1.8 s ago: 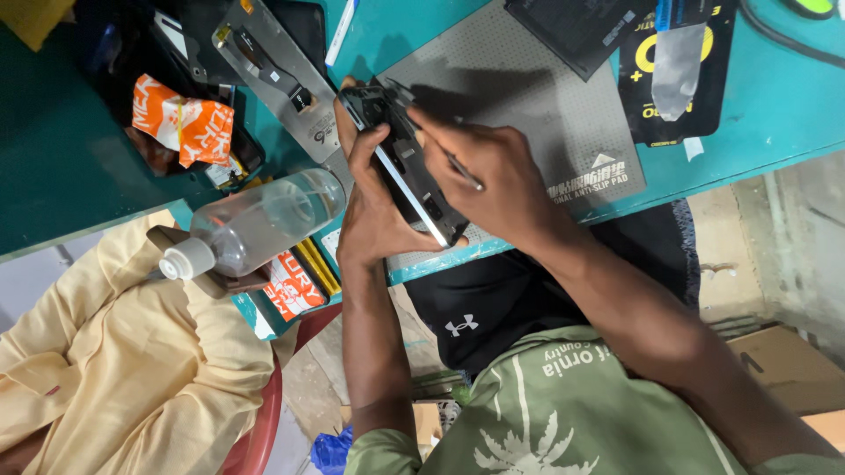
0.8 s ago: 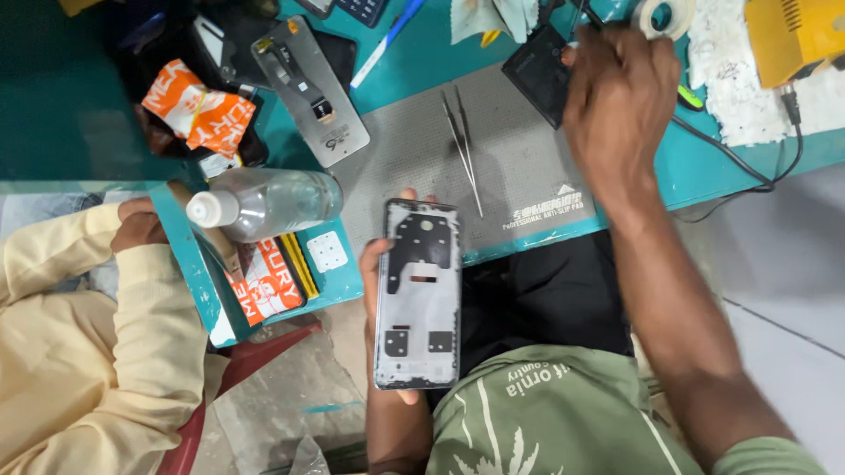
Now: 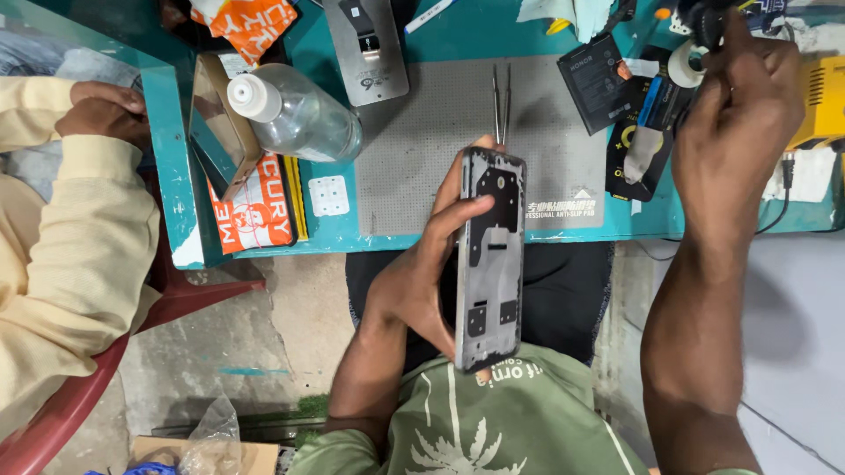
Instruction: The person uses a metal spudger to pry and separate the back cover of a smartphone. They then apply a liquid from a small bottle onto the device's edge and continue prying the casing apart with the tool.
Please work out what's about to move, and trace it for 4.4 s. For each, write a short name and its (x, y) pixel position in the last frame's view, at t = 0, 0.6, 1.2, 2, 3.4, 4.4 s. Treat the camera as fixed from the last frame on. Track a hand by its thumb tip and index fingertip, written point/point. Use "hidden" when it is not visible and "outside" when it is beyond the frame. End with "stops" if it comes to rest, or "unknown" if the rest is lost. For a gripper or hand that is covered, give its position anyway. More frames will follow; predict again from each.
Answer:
opened smartphone frame: (490, 260) (504, 232) (515, 292) (488, 280) (461, 228) (503, 205)
green and black toothbrush: (627, 237) (563, 312) (553, 231) (624, 172) (613, 223) (554, 87)
left hand: (471, 377)/(484, 202) (526, 337)/(507, 185) (518, 381)/(523, 252) (450, 378)/(491, 213) (441, 329)/(454, 160) (500, 326)/(493, 154)
right hand: (719, 83)/(720, 30) (558, 296)/(566, 282) (548, 241)/(550, 214) (582, 178)/(560, 164) (514, 274)/(503, 278) (522, 239)/(515, 213)

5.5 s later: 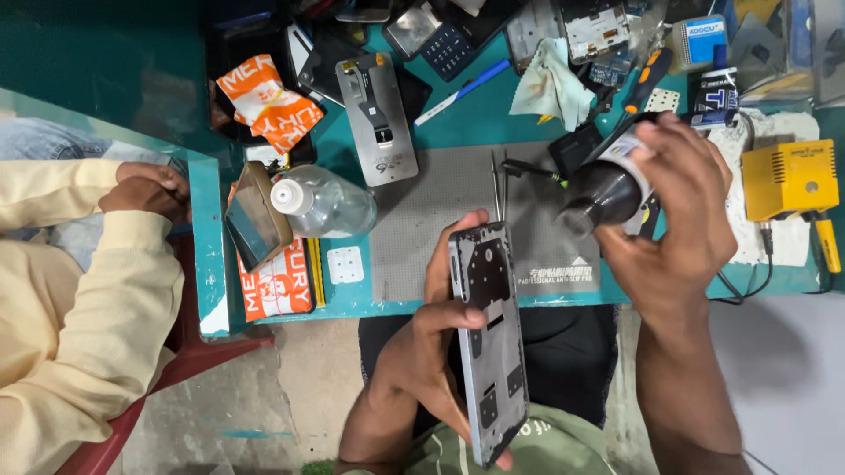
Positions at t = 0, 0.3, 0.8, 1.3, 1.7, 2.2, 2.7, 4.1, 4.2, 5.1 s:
opened smartphone frame: (490, 343) (486, 359) (490, 364) (492, 363) (493, 358) (495, 357) (492, 351) (497, 341) (496, 340) (495, 334)
dark glue cleaner bottle: (618, 182) (618, 180) (629, 180) (632, 188) (643, 198) (633, 208) (637, 222) (637, 241) (637, 243) (636, 255)
left hand: (495, 466)/(473, 312) outside/(471, 341) (489, 474)/(479, 349) (490, 474)/(481, 349) (492, 471)/(485, 347) (497, 474)/(488, 341) (498, 473)/(485, 331) (508, 459)/(494, 321) (508, 459)/(494, 321) (503, 452)/(492, 313)
right hand: (599, 188)/(638, 154) (587, 187)/(592, 170) (617, 197)/(577, 186) (606, 204)/(575, 195) (624, 216)/(586, 205) (614, 222)/(578, 214) (608, 235)/(580, 231) (608, 253)/(581, 249) (607, 253)/(581, 252) (612, 271)/(581, 263)

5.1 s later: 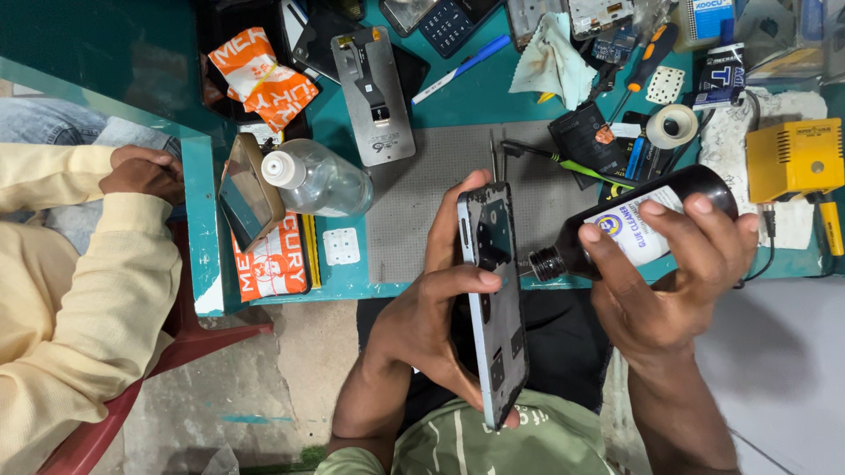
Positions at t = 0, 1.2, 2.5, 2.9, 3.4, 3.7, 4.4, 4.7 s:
opened smartphone frame: (491, 303) (481, 281) (477, 268) (472, 262) (472, 257) stops
dark glue cleaner bottle: (636, 227) (635, 246) (630, 259) (629, 263) (637, 268) (634, 268) (628, 279) (628, 273)
left hand: (498, 424)/(488, 278) (503, 405)/(470, 252) (510, 392)/(469, 239) (507, 385)/(461, 233) (506, 381)/(463, 224) (506, 378)/(464, 223) stops
right hand: (613, 248)/(581, 238) (603, 266)/(577, 263) (607, 277)/(575, 272) (606, 283)/(575, 279) (613, 289)/(580, 282) (611, 290)/(578, 283) (596, 294)/(573, 295) (603, 293)/(575, 286)

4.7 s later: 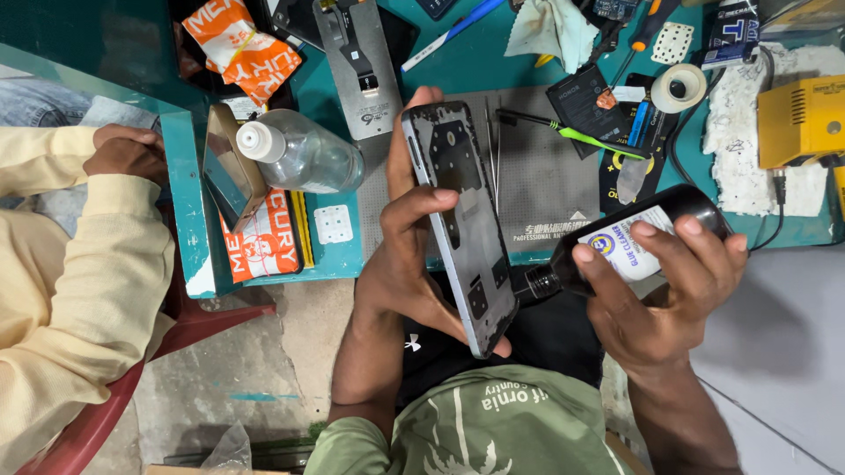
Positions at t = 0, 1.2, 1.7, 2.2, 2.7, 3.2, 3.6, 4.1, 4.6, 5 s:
opened smartphone frame: (461, 228) (445, 210) (446, 207) (449, 208) (445, 209) (445, 202) (444, 202) (445, 195) stops
metal tweezers: (494, 156) (494, 156) (494, 156) (494, 156) (536, 186) (562, 213) (555, 223) (570, 220) (552, 278) (545, 276)
dark glue cleaner bottle: (630, 245) (742, 119) (694, 120) (647, 141) stops
left hand: (501, 354)/(448, 193) (480, 288)/(438, 174) (477, 287)/(440, 172) (477, 287)/(448, 172) (477, 285)/(442, 173) (477, 280)/(441, 167) (477, 281)/(440, 165) (474, 277)/(446, 162) stops
right hand: (604, 267)/(573, 261) (687, 132)/(766, 101) (647, 134)/(712, 104) (555, 181)/(564, 171) (527, 203)/(543, 192) (552, 229)/(570, 202) (533, 246)/(577, 193) (534, 219)/(530, 199) (513, 290)/(517, 267) (505, 291)/(510, 267)

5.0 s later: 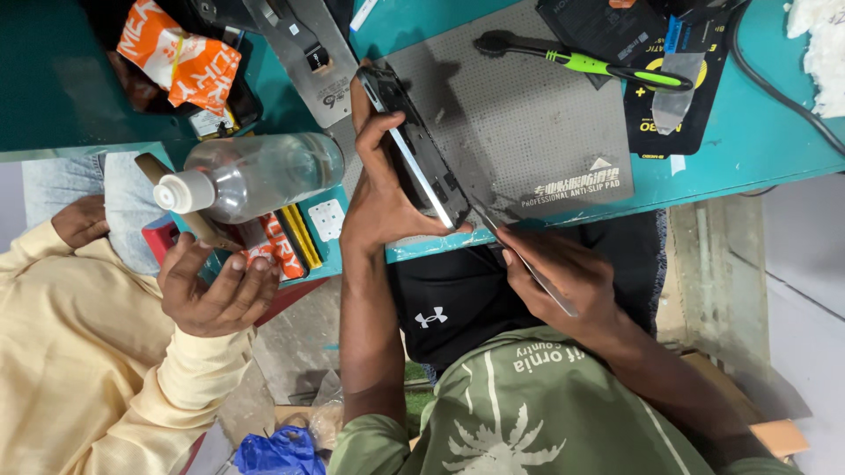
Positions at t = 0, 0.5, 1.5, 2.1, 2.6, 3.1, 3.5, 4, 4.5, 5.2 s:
metal tweezers: (523, 259) (485, 227) (486, 215) (497, 215) (487, 208) (492, 208) (488, 203) (480, 190) (463, 166) (502, 239)
left hand: (474, 231)/(393, 112) (470, 224)/(393, 110) (472, 222)/(390, 116) (463, 231)/(388, 115) (471, 223)/(398, 113) (471, 226)/(398, 113) (471, 217)/(395, 114) (466, 204)/(398, 112) (468, 222)/(399, 116) (468, 233)/(398, 117)
right hand: (507, 253)/(506, 227) (472, 215)/(469, 180) (470, 205)/(468, 174) (479, 204)/(477, 173) (471, 204)/(470, 166) (474, 201)/(474, 166) (471, 198)/(469, 161) (463, 187)/(461, 147) (446, 168)/(446, 125) (487, 226)/(479, 188)

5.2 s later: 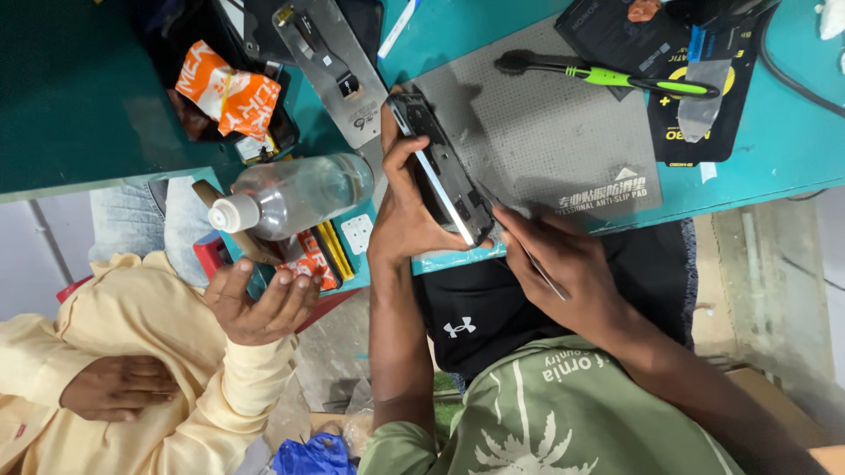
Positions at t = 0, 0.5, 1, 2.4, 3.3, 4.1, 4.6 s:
metal tweezers: (524, 251) (531, 252) (530, 248) (520, 258) (535, 265) stops
right hand: (510, 238)/(500, 201) (510, 246)/(502, 211) (512, 243)/(501, 203) (505, 249)/(501, 215) (520, 254)/(521, 220) stops

